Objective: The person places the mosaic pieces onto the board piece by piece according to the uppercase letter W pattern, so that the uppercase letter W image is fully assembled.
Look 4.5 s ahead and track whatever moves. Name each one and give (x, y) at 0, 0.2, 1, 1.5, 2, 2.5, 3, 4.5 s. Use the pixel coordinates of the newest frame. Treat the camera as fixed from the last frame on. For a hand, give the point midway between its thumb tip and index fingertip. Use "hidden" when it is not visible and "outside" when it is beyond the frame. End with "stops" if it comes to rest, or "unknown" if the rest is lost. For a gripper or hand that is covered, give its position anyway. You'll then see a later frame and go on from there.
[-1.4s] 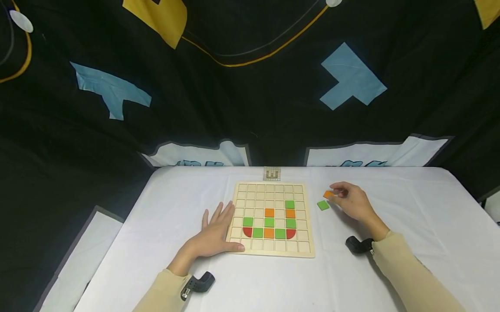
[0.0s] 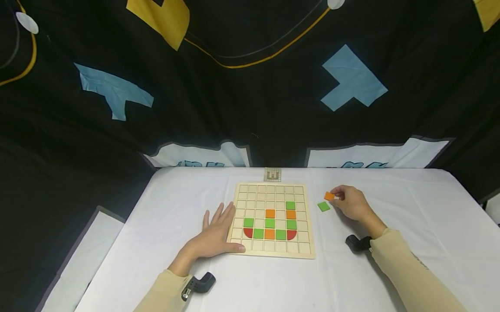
orange square tile: (330, 197) (330, 196) (318, 194) (305, 196) (291, 199) (280, 202) (267, 206) (250, 212)
right hand: (324, 196) (324, 196) (313, 194) (301, 197) (287, 201) (274, 203) (262, 206) (245, 211)

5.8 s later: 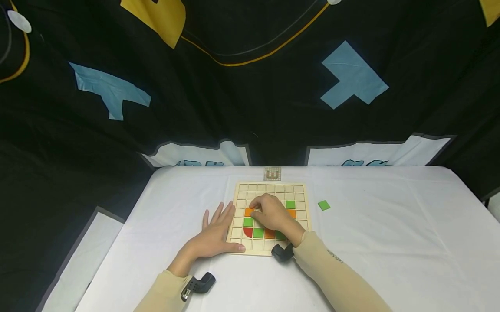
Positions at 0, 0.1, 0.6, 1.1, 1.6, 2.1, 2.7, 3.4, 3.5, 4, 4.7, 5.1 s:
right hand: (244, 210) (244, 210) (248, 204) (264, 200) (284, 200) (303, 198) (314, 197) (317, 203) stops

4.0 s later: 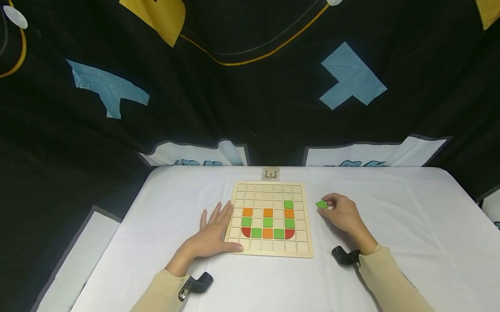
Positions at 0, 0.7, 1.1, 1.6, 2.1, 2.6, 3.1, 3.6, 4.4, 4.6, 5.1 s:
green square tile: (321, 205) (321, 205) (319, 203) (314, 202) (304, 202) (289, 201) (276, 200) (264, 200) (253, 202) stops
right hand: (315, 204) (315, 204) (312, 203) (307, 202) (297, 201) (282, 201) (268, 200) (257, 200) (246, 201) stops

